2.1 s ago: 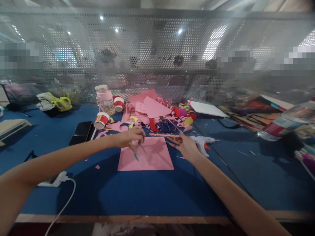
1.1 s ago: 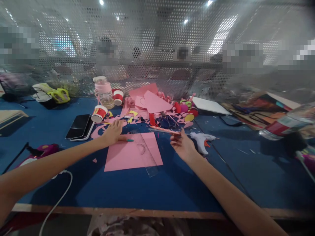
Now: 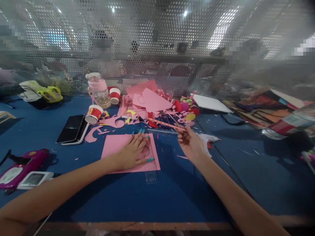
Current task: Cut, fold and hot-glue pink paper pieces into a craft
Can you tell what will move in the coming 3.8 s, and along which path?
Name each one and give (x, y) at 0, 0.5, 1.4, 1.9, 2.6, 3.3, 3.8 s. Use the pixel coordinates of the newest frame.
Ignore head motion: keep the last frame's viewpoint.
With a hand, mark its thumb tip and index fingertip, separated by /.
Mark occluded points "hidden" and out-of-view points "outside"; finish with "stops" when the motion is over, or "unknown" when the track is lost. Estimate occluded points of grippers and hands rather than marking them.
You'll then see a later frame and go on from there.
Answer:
pink pencil: (168, 125) (170, 131) (178, 132) (174, 129) (177, 128) (180, 129) (181, 130)
clear plastic ruler: (149, 157) (146, 152) (148, 156) (148, 157) (149, 152) (150, 147) hidden
left hand: (149, 160)/(150, 141) (147, 158)/(148, 137) (150, 164)/(149, 141) (150, 173)/(149, 139) stops
right hand: (185, 127)/(181, 125) (185, 126)/(190, 132) (183, 128)/(186, 129) (186, 127)/(178, 126) (185, 129)/(188, 130) (183, 130)/(190, 135) (183, 131)/(191, 135)

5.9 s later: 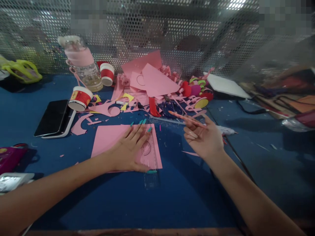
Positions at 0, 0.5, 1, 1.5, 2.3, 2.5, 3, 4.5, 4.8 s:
pink pencil: (188, 120) (195, 132) (191, 126) (190, 127) (194, 127) (194, 127) (193, 126) (178, 125) (175, 126)
right hand: (199, 113)/(192, 121) (189, 118)/(183, 127) (176, 111)/(174, 127) (184, 110)/(176, 125) (188, 111)/(180, 125) (188, 111)/(180, 125) (188, 111)/(180, 125) (165, 122)/(166, 126) (162, 122)/(164, 127)

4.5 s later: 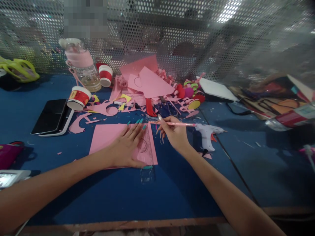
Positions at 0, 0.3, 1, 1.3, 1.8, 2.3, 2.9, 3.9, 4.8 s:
pink pencil: (172, 123) (170, 124) (168, 127) (166, 129) (173, 141) (182, 159) (192, 182) (178, 124) (171, 128)
right hand: (160, 120)/(161, 124) (158, 120)/(160, 125) (156, 122)/(160, 129) (154, 125)/(158, 131) (158, 134)/(162, 142) (163, 151)/(169, 162) (170, 173)/(178, 188) (168, 118)/(168, 125) (161, 122)/(157, 123)

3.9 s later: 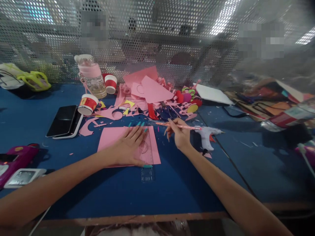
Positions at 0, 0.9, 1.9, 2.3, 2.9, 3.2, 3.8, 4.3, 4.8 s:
pink pencil: (178, 126) (172, 129) (165, 132) (170, 130) stops
right hand: (169, 120)/(170, 127) (163, 124)/(160, 125) (158, 129)/(154, 127) (164, 125)/(159, 124) stops

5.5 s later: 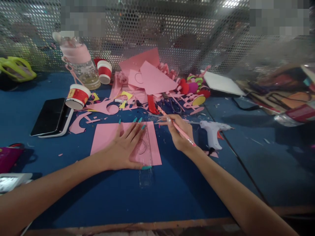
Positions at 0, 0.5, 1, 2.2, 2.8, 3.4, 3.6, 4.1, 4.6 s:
pink pencil: (176, 127) (185, 123) (177, 123) (182, 121) (182, 120) (181, 121) (174, 122) (169, 124) (168, 128)
right hand: (168, 120)/(163, 120) (175, 116)/(173, 120) (172, 118)/(168, 123) (178, 113)/(170, 118) (178, 113)/(170, 118) (177, 114)/(170, 119) (168, 116)/(165, 123) (162, 120)/(160, 126) (160, 123)/(160, 130)

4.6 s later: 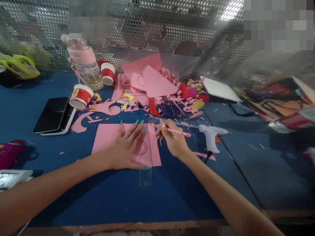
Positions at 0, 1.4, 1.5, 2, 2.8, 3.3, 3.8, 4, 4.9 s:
pink pencil: (169, 130) (178, 147) (179, 145) (169, 128) (171, 125) (168, 126) (170, 124) (171, 123) (165, 126)
right hand: (161, 125)/(161, 132) (166, 149)/(164, 163) (168, 144)/(166, 158) (160, 130)/(159, 127) (162, 125)/(162, 122) (153, 134)/(161, 125) (156, 131)/(163, 122) (160, 129)/(164, 121) (158, 133)/(158, 125)

